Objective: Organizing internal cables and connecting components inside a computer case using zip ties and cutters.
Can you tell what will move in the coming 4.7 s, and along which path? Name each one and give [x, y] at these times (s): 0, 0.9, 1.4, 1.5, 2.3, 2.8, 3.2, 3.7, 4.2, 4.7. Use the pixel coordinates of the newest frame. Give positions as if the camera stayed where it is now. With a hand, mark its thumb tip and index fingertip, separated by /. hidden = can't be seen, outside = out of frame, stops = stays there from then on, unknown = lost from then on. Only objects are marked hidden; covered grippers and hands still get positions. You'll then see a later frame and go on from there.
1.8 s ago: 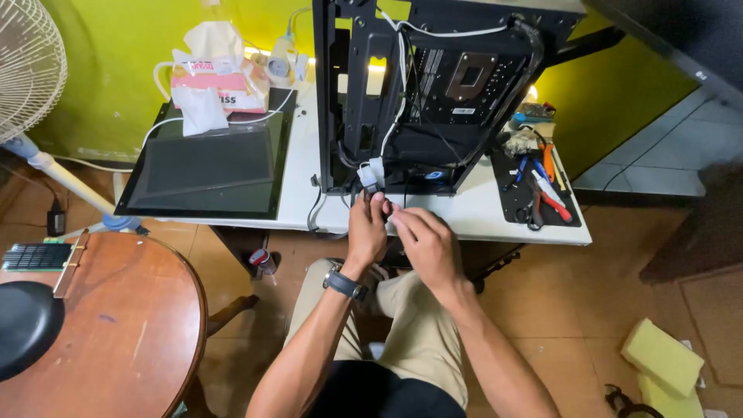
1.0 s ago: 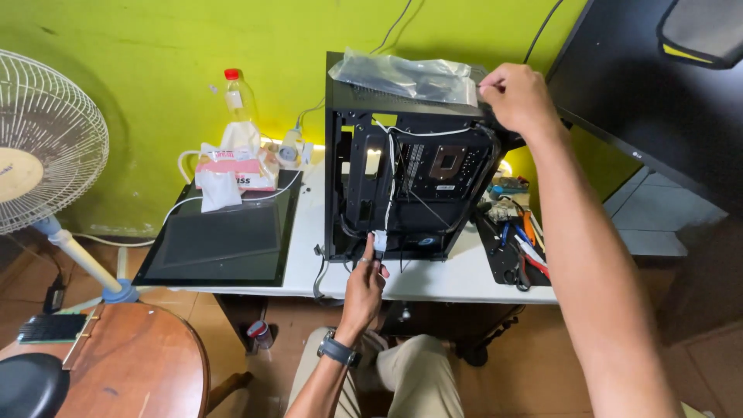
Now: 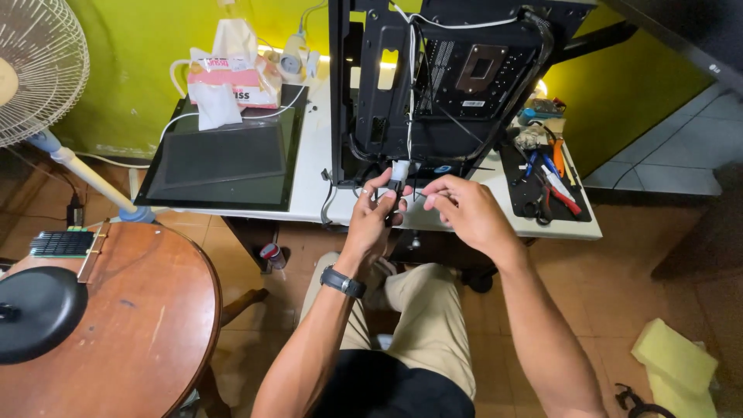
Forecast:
black zip tie: [416, 193] [409, 185] [414, 178] [415, 178] [434, 179] [414, 171] [394, 153] [409, 170] [428, 189] [418, 187]
right hand: [434, 198]/[426, 194] [411, 184]/[405, 179] [414, 184]/[411, 167] [413, 183]/[411, 166] [428, 187]/[431, 171] [413, 176]/[417, 167] [397, 159]/[396, 152] [415, 176]/[413, 170] [459, 183]/[459, 177] [417, 186]/[417, 182]

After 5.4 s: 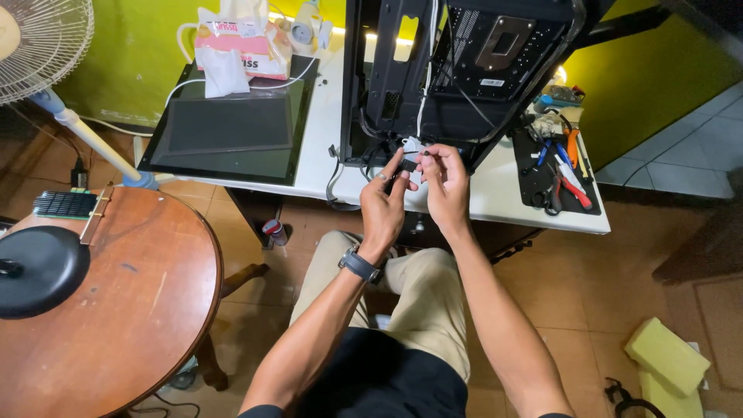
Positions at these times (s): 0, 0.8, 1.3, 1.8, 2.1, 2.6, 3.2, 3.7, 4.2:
black zip tie: [417, 153] [410, 155] [408, 159] [411, 164] [413, 168] [417, 175] [417, 175] [418, 174] [419, 170]
left hand: [404, 177]/[403, 150] [401, 175]/[398, 150] [399, 179]/[397, 151] [401, 178]/[402, 153] [401, 176]/[403, 151] [404, 173]/[405, 150] [400, 172]/[403, 149] [412, 174]/[404, 150] [416, 161]/[409, 143]
right hand: [428, 158]/[426, 152] [421, 159]/[418, 155] [418, 161]/[416, 156] [412, 159]/[409, 157] [412, 155]/[404, 155] [422, 146]/[414, 147] [409, 151]/[404, 150] [412, 147]/[410, 144] [410, 134]/[406, 132]

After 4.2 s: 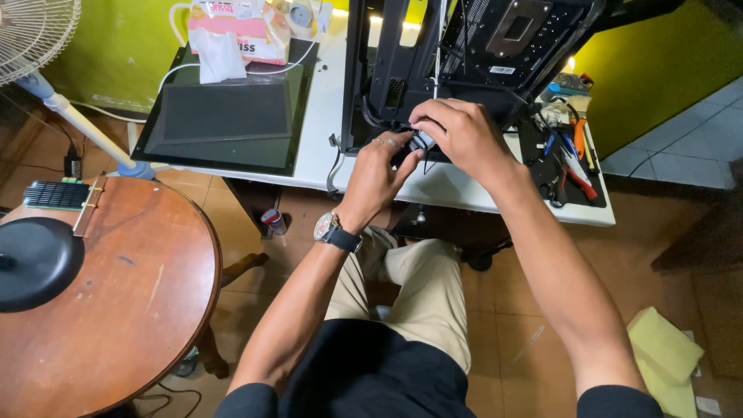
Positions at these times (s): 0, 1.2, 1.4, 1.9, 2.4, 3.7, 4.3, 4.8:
cable bundle with white connector: [421, 140] [434, 134] [436, 135] [433, 140] [427, 144] [433, 141] [436, 139] [437, 135]
black zip tie: [425, 160] [430, 155] [430, 154] [428, 148] [432, 156] [439, 153] stops
left hand: [421, 151]/[414, 132] [427, 130]/[425, 135] [425, 128]/[424, 129] [431, 154]/[433, 120] [428, 156]/[432, 125] [431, 150]/[430, 127] [437, 147]/[436, 122] [440, 154]/[444, 143]
right hand: [415, 123]/[412, 120] [430, 103]/[427, 102] [430, 104]/[424, 105] [432, 153]/[442, 142] [446, 157]/[435, 152] [437, 158]/[443, 152] [439, 160]/[449, 151] [446, 155]/[448, 150]

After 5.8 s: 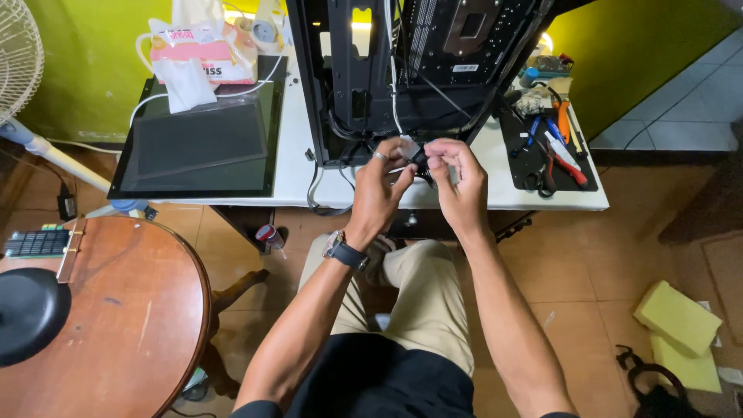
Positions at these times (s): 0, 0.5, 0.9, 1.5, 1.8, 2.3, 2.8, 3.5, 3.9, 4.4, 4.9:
cable bundle with white connector: [411, 151] [415, 152] [418, 152] [411, 149] [419, 149] [418, 146] [430, 143] [431, 151] [427, 149] [408, 140] [380, 153]
black zip tie: [421, 166] hidden hidden hidden hidden [424, 160] [464, 141] [466, 157] [460, 159] [409, 176] [374, 174]
left hand: [413, 168]/[408, 141] [406, 148]/[412, 132] [410, 147]/[416, 131] [403, 145]/[407, 125] [409, 143]/[416, 131] [409, 151]/[416, 129] [433, 171]/[434, 117] [436, 179]/[431, 131] [430, 164]/[431, 126] [406, 152]/[398, 119] [380, 183]/[367, 175]
right hand: [430, 155]/[431, 148] [414, 169]/[422, 146] [416, 169]/[431, 156] [415, 165]/[428, 152] [424, 164]/[431, 154] [428, 163]/[435, 153] [443, 157]/[450, 144] [437, 165]/[435, 167] [436, 163]/[436, 161] [421, 176]/[432, 155] [394, 186]/[396, 168]

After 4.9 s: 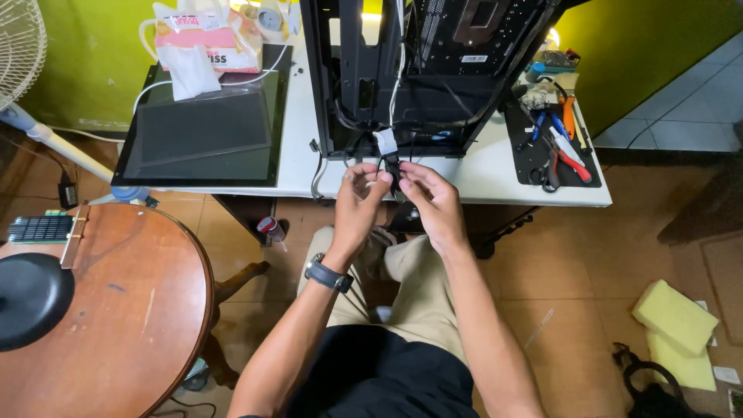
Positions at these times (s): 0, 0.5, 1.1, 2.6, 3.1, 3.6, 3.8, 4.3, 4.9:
cable bundle with white connector: [387, 145] [408, 122] [395, 134] [393, 148] stops
bunch of black zip ties: hidden hidden hidden outside outside outside outside [484, 187] [438, 185]
left hand: [386, 176]/[372, 168] [397, 182]/[388, 151] [382, 183]/[377, 168] outside outside outside outside [341, 126]/[354, 117] [410, 173]/[385, 157]
right hand: [399, 178]/[402, 160] [400, 160]/[409, 148] [422, 162]/[414, 157] outside outside outside outside [528, 192]/[521, 193] [466, 173]/[466, 168]

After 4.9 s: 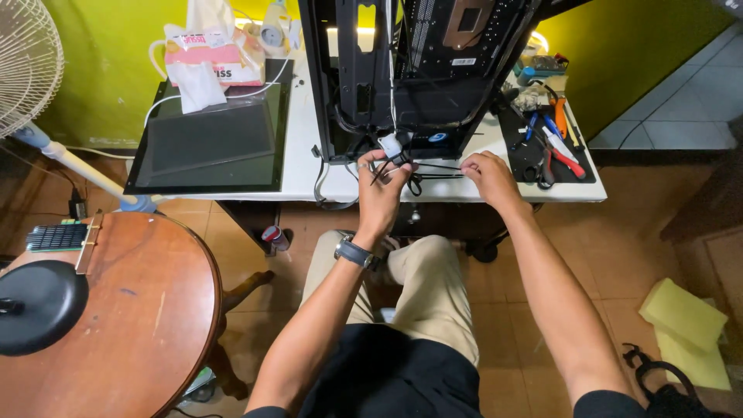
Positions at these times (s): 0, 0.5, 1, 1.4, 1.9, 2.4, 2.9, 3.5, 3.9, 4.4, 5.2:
black zip tie: [439, 166] [468, 149] [432, 159] [417, 179] [406, 185] [396, 191] [397, 194] [390, 191] [394, 191] [403, 191] [414, 194]
left hand: [408, 169]/[384, 156] [410, 181]/[393, 161] [409, 196]/[393, 172] [392, 190]/[385, 171] [403, 190]/[390, 186] [396, 194]/[391, 191] [397, 193]/[392, 186] [394, 191]/[391, 187] [395, 192]/[391, 185] [397, 194]/[389, 190] [400, 198]/[390, 193]
right hand: [463, 171]/[463, 167] [491, 159]/[500, 149] [453, 163]/[452, 150] [423, 183]/[427, 167] [430, 180]/[426, 170] [405, 194]/[414, 187] [402, 196]/[399, 197] [394, 195]/[387, 184] [399, 192]/[393, 187] [415, 189]/[415, 184] [429, 197]/[428, 192]

